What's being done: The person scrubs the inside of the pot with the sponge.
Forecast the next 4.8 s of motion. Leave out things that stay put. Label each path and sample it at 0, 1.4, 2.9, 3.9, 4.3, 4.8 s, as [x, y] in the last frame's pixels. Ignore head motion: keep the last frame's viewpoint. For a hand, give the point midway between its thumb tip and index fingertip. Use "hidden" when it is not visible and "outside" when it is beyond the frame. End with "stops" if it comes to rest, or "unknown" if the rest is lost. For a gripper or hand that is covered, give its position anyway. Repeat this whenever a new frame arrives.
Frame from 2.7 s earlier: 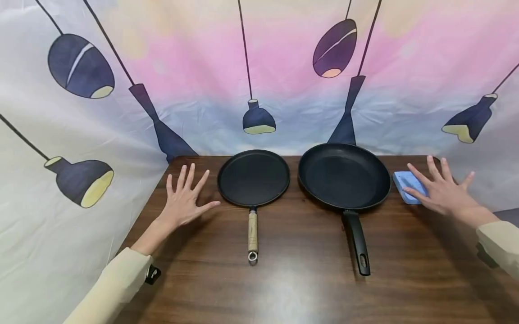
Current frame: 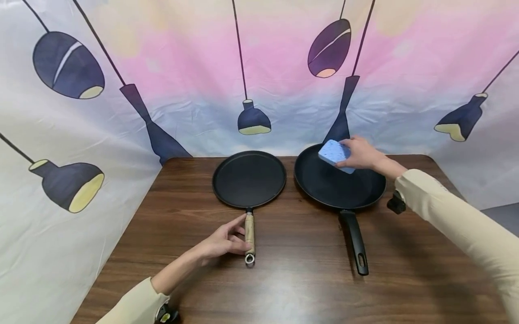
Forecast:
blue sponge: [337, 157] [266, 170] [240, 195] [234, 167] [251, 161] [264, 165]
right hand: [333, 154] [258, 170] [232, 198] [224, 169] [242, 161] [254, 165]

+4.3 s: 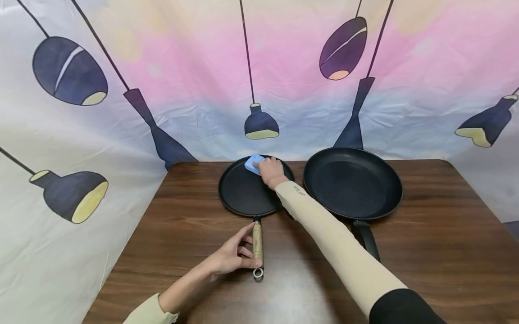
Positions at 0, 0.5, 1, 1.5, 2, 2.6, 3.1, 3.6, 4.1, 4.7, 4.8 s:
blue sponge: [258, 166] [271, 170] [271, 185] [257, 199] [241, 200] [238, 197] [258, 201] [264, 200] [252, 203] [234, 187] [234, 185]
right hand: [249, 166] [262, 170] [263, 189] [249, 205] [233, 205] [231, 203] [255, 205] [262, 201] [247, 207] [228, 192] [228, 189]

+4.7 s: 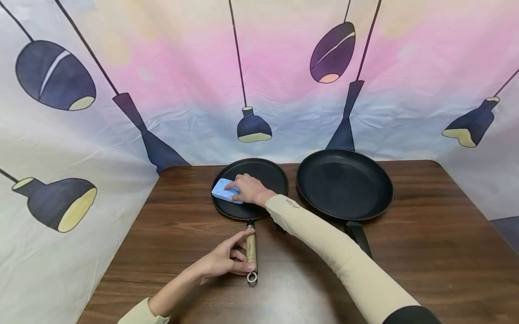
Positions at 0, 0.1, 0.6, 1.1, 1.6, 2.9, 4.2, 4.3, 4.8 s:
blue sponge: [227, 191] [227, 189] [244, 171] [263, 173] [265, 182] [239, 203] [240, 206] [237, 204] [227, 191]
right hand: [221, 196] [221, 193] [235, 173] [257, 175] [258, 186] [234, 208] [236, 211] [232, 209] [221, 195]

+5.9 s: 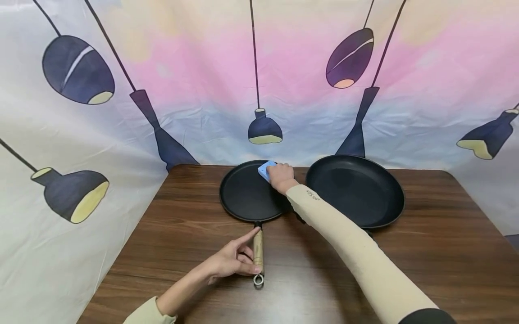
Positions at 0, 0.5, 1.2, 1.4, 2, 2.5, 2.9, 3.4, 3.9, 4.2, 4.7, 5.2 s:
blue sponge: [270, 173] [273, 181] [269, 196] [266, 198] [249, 201] [243, 204] [260, 207] [272, 196] [247, 205] [237, 195] [242, 179] [260, 171]
right hand: [262, 175] [265, 184] [262, 202] [259, 204] [241, 207] [236, 209] [258, 210] [269, 200] [242, 209] [231, 199] [235, 181] [253, 171]

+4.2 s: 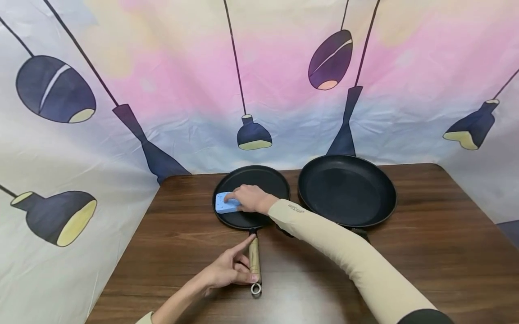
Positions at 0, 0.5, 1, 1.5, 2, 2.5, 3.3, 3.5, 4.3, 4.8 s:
blue sponge: [230, 202] [233, 185] [252, 176] [264, 183] [265, 198] [254, 207] [267, 189] [266, 195] [264, 184] [266, 187]
right hand: [224, 206] [227, 188] [245, 177] [257, 185] [258, 204] [250, 210] [260, 194] [262, 200] [259, 189] [260, 191]

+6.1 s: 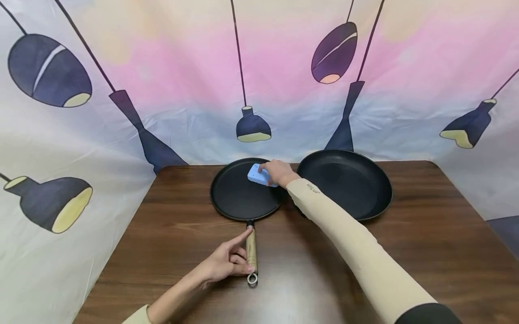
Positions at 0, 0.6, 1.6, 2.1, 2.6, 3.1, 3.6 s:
blue sponge: [262, 176] [262, 189] [260, 172] [257, 197] [258, 183] [258, 169] [258, 182]
right hand: [256, 179] [256, 194] [253, 175] [253, 202] [252, 187] [252, 170] [253, 186]

